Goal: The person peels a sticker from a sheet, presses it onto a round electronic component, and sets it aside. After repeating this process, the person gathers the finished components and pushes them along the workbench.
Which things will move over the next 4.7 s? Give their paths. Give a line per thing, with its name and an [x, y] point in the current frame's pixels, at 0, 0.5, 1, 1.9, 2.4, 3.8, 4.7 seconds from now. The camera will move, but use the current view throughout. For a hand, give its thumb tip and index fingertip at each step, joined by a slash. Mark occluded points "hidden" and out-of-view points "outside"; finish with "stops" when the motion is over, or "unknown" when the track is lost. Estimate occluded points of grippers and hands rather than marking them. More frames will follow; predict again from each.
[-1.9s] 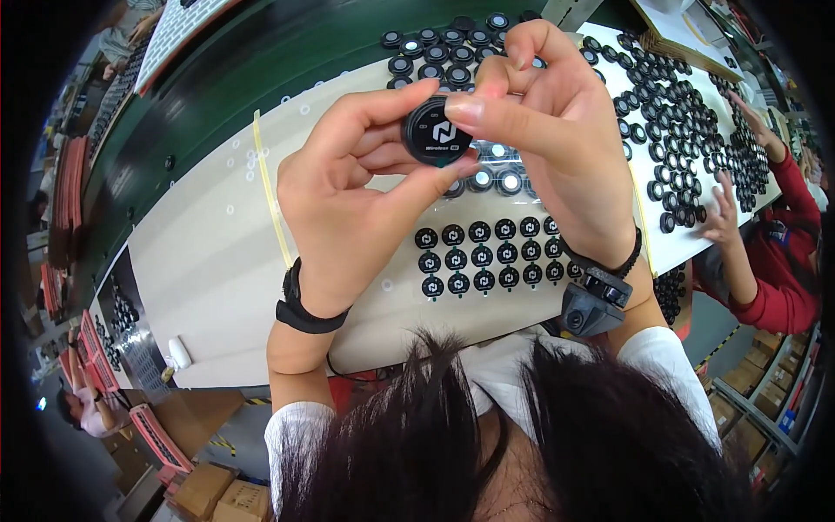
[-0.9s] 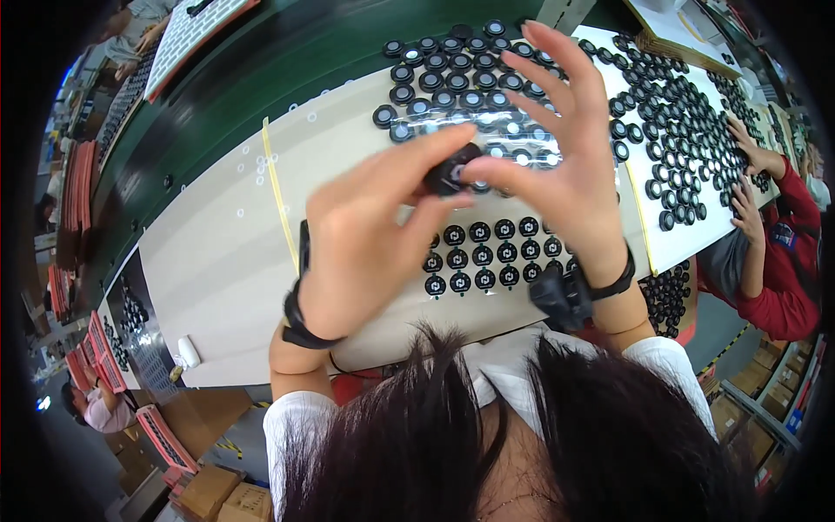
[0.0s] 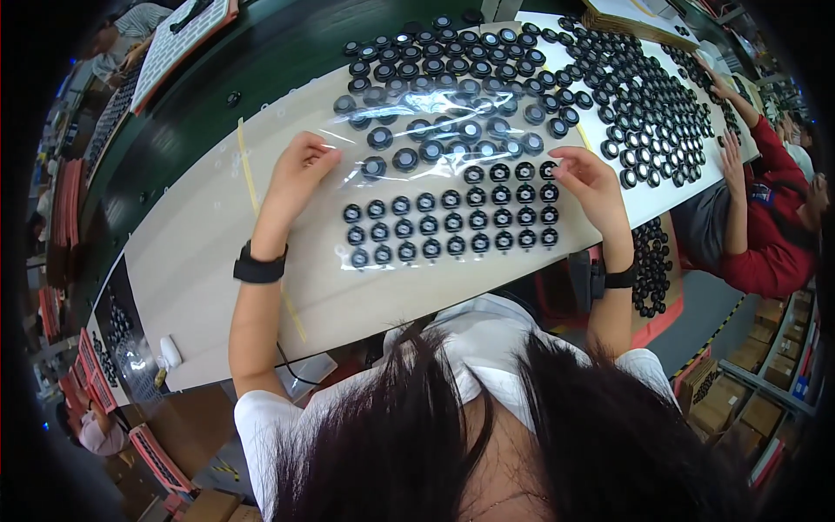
clear sheet of round black stickers: [446, 183] [232, 254] [220, 244] stops
bunch of round black components: [424, 124] [424, 124] [416, 129] [332, 183] [316, 182] [340, 179] [340, 179]
bunch of round black components: [457, 55] [457, 55] [457, 55] [457, 55] [428, 59] [375, 123] [392, 117]
left hand: [342, 159]/[336, 156] [180, 288]/[166, 284] [329, 63]/[330, 36] [354, 104]/[354, 70] [336, 108]/[330, 79] [357, 97]/[357, 72] [353, 99]/[354, 75]
right hand: [557, 177]/[556, 150] [509, 176]/[497, 90] [473, 174]/[452, 93] [353, 245]/[309, 190] [384, 60]/[378, 23] [381, 166]/[358, 99] [461, 161]/[449, 93]

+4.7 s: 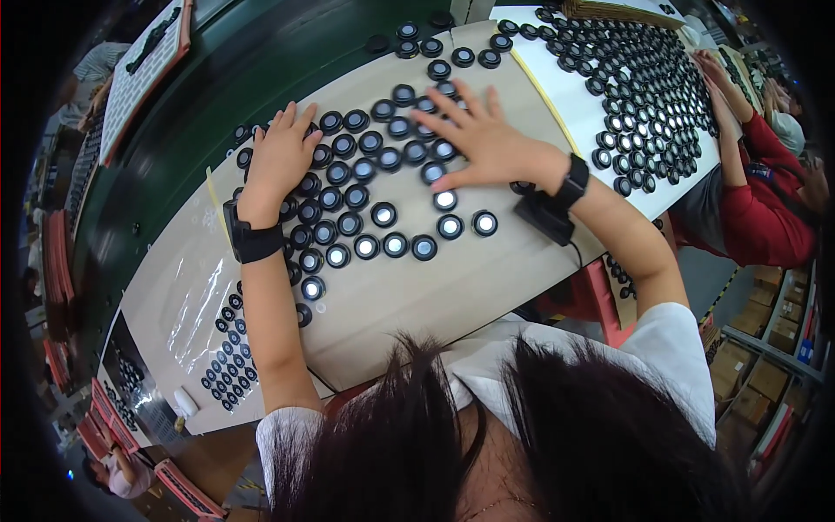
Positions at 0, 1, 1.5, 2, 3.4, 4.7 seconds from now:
bunch of round black components: [626, 146] [604, 140] [501, 96] [422, 111] [442, 111] [442, 111]
bunch of round black components: hidden [675, 127] [675, 127] [675, 127] [675, 127] [640, 113]
right hand: [439, 187]/[417, 112] [594, 123]/[606, 94] [487, 122]/[498, 73] [418, 131]/[429, 75] [497, 212]/[499, 135] [635, 97]/[655, 87]

